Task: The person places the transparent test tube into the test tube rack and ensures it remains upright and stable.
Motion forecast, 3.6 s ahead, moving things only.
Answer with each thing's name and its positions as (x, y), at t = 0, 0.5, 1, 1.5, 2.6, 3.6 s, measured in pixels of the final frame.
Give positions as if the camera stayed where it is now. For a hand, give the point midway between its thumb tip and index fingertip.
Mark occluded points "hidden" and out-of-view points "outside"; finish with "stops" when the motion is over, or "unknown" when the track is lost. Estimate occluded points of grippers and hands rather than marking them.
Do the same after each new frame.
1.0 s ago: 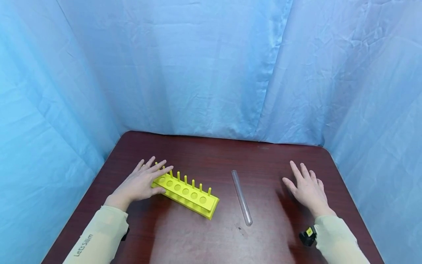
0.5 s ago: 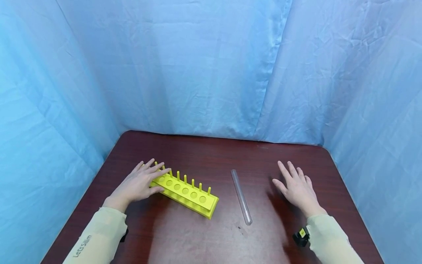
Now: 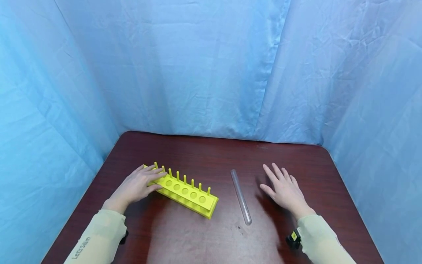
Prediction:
right hand: (265, 175) (258, 178) (251, 180) (244, 184) (243, 181) (241, 184)

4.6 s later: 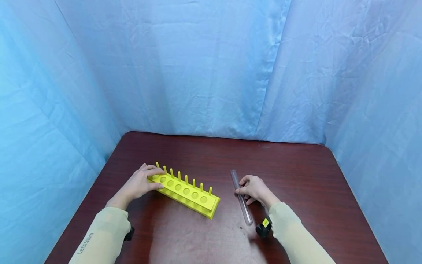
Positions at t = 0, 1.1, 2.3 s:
transparent test tube: (241, 197) (244, 197) (248, 188)
right hand: (241, 187) (246, 188) (251, 179)

